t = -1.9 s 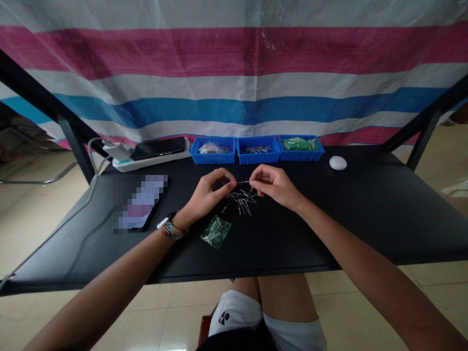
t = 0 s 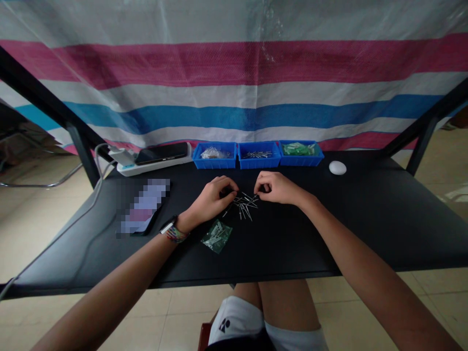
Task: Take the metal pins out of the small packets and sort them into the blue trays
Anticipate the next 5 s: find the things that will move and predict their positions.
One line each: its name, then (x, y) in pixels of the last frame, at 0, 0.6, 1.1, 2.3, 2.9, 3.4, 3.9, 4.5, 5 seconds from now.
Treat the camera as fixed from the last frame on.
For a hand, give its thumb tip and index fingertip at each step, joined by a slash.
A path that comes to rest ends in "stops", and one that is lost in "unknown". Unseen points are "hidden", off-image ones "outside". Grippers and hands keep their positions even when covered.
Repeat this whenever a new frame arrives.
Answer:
thin metal pin: (255, 195) (245, 188) (244, 187) (244, 186) (249, 178) (267, 155) hidden hidden hidden
right hand: (260, 195)/(255, 195) (252, 191)/(253, 191) (248, 192)/(249, 183) (249, 184)/(250, 181) (254, 178)/(258, 177) (275, 158)/(273, 160) (256, 177)/(256, 181) (246, 194)/(249, 196) (252, 190)/(250, 188)

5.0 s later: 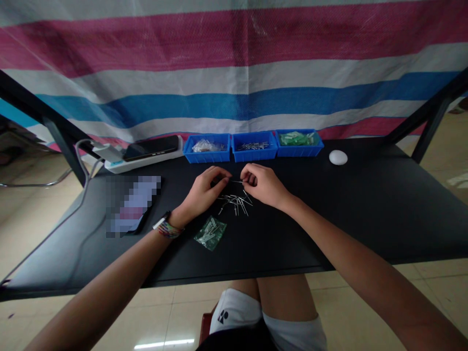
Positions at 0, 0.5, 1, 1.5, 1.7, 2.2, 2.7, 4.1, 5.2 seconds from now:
thin metal pin: (237, 181) (237, 179) (235, 176) (234, 177) (234, 177) (235, 178) (269, 147) hidden hidden
right hand: (246, 184)/(244, 182) (241, 181)/(243, 179) (239, 175)/(241, 183) (239, 178)/(241, 177) (239, 179)/(241, 176) (238, 180)/(244, 177) (275, 144)/(274, 143) (239, 185)/(241, 178) (241, 181)/(242, 174)

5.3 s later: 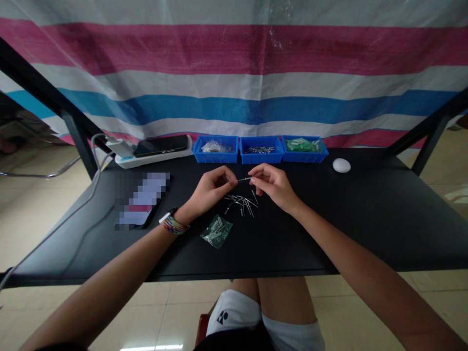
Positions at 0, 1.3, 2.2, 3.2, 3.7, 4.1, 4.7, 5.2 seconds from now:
small green packet of pins: (217, 231) (217, 231) (217, 231) (217, 231) (217, 231) (217, 231) (217, 231) (209, 237)
thin metal pin: hidden hidden (242, 186) (242, 182) (242, 181) (244, 181) (268, 153) hidden
right hand: (249, 180)/(250, 176) (249, 191)/(258, 192) (245, 188)/(248, 185) (244, 185)/(250, 184) (247, 183)/(248, 177) (248, 181)/(251, 180) (278, 155)/(272, 155) (219, 244)/(211, 236)

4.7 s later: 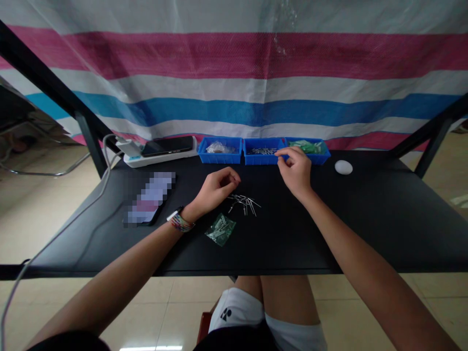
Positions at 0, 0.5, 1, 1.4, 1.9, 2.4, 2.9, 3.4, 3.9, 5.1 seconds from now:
small green packet of pins: (220, 229) (214, 235) (241, 180) (245, 177) (251, 177) (251, 182) (247, 178) (244, 181) (248, 178) hidden
left hand: (238, 184)/(240, 184) (238, 180)/(238, 182) (227, 166)/(238, 184) (248, 186)/(240, 186) (237, 171)/(233, 195) (247, 185)/(246, 185) (245, 181)/(237, 181) (238, 172)/(239, 192) (244, 179)/(240, 186) (234, 172)/(236, 181)
right hand: (281, 156)/(275, 156) (224, 241)/(216, 234) (247, 185)/(247, 187) (246, 183)/(249, 179) (249, 182)/(254, 183) (253, 182)/(248, 182) (249, 181)/(249, 177) (250, 183)/(247, 181) (256, 175)/(257, 163) (295, 156)/(292, 152)

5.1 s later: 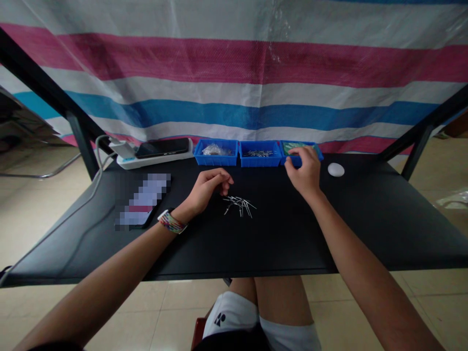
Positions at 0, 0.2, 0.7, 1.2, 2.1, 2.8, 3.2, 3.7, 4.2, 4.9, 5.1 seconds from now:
thin metal pin: hidden hidden hidden (255, 183) (246, 186) (242, 183) (243, 182) (245, 183) hidden hidden hidden
left hand: (230, 175)/(231, 184) (229, 174)/(230, 183) (230, 174)/(231, 183) (230, 175)/(231, 184) (242, 187)/(236, 190) (241, 188)/(233, 183) (238, 183)/(232, 189) (241, 186)/(234, 185) (235, 183)/(233, 185) (237, 187)/(236, 189) (237, 187)/(236, 189)
right hand: (289, 159)/(287, 155) (249, 190)/(242, 190) (253, 191)/(241, 195) (258, 186)/(259, 188) (244, 190)/(246, 179) (246, 183)/(250, 186) (247, 185)/(250, 182) (251, 183)/(255, 183) (272, 164)/(273, 156) (254, 196)/(244, 201) (255, 195)/(246, 198)

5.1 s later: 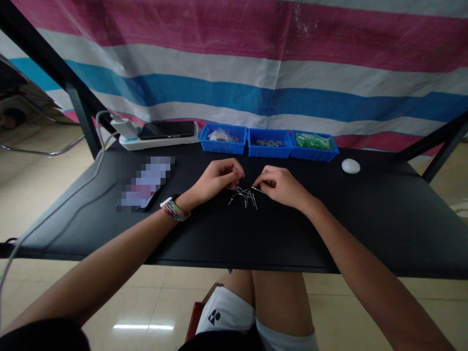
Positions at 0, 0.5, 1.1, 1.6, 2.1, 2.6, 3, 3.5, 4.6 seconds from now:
thin metal pin: (257, 190) (254, 184) (249, 174) stops
right hand: (261, 186)/(252, 189) (261, 185)/(259, 185) (254, 173)/(258, 173) (256, 168)/(259, 178) (255, 171)/(258, 172) (256, 171)/(259, 175) (255, 172)/(257, 172) (256, 171)/(259, 175) (256, 172)/(258, 171)

